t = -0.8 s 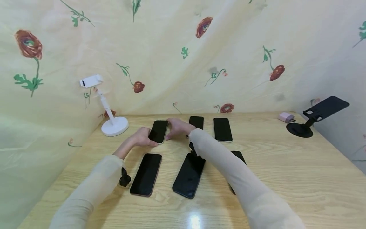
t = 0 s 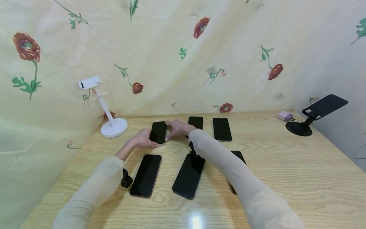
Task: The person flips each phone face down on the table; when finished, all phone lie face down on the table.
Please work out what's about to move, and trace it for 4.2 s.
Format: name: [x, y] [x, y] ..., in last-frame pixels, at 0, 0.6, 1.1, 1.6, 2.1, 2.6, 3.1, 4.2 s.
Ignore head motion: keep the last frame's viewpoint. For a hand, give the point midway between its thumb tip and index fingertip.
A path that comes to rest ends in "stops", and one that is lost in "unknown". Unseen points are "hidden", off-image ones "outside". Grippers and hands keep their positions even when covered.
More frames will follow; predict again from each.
left hand: [162, 144] [163, 142] [162, 136] [161, 135] [160, 133] [159, 132] [157, 131] [155, 134]
right hand: [171, 130] [170, 130] [168, 127] [165, 125] [162, 124] [159, 125] [157, 127] [160, 134]

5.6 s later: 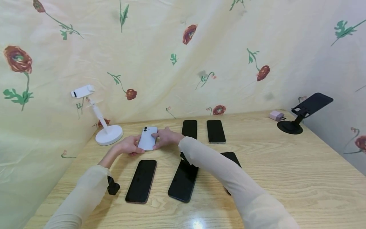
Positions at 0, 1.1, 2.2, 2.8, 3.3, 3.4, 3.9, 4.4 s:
left hand: [150, 143] [148, 143] [192, 134] stops
right hand: [158, 141] [187, 126] [201, 130] [201, 131] [201, 131] [201, 131] [200, 131] [200, 126]

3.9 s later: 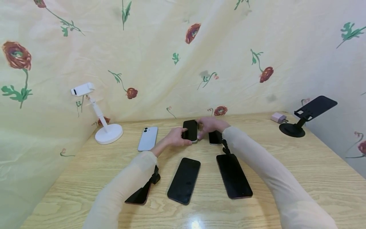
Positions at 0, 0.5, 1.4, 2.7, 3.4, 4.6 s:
white smartphone: [190, 130] [189, 129] [186, 128] [180, 129] [180, 132] [180, 134]
left hand: [195, 135] [195, 135] [193, 131] [185, 131] [183, 133] [181, 137]
right hand: [201, 132] [201, 126] [195, 123] [186, 129] [188, 132] [188, 134]

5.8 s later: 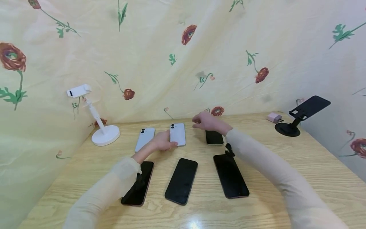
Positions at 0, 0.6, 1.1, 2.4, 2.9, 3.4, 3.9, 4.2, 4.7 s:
white smartphone: [214, 134] [214, 134] [214, 134] [215, 133] [214, 133] [214, 131] [213, 128] stops
left hand: [180, 138] [201, 135] [214, 135] [217, 139] [218, 138] [219, 136] [220, 134] [219, 132] [215, 131]
right hand: [198, 124] [225, 122] [230, 129] [227, 132] [227, 132] [226, 128] [224, 125] [221, 123] [217, 123]

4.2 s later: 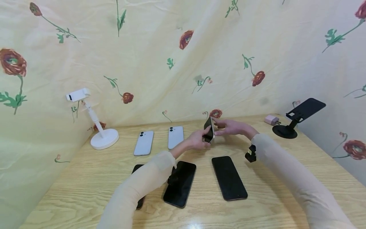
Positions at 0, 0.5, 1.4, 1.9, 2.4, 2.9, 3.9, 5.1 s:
white smartphone: [209, 130] [207, 129] [207, 131] [207, 133] [207, 134] [207, 135] stops
left hand: [217, 135] [213, 133] [214, 133] [213, 136] [213, 139] [212, 145] [209, 144] [140, 178]
right hand: [219, 125] [215, 125] [213, 129] [214, 133] [214, 134] [214, 135] [214, 137] [183, 156]

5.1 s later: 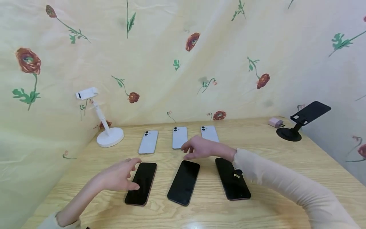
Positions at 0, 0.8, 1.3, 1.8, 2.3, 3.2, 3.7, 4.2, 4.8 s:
left hand: [146, 175] [144, 188] [147, 189] [147, 191] [147, 191] [147, 192] [145, 191] [146, 186] [143, 180]
right hand: [188, 155] [165, 170] [162, 175] [160, 178] [160, 177] [159, 175] [156, 172] [152, 168] [145, 167]

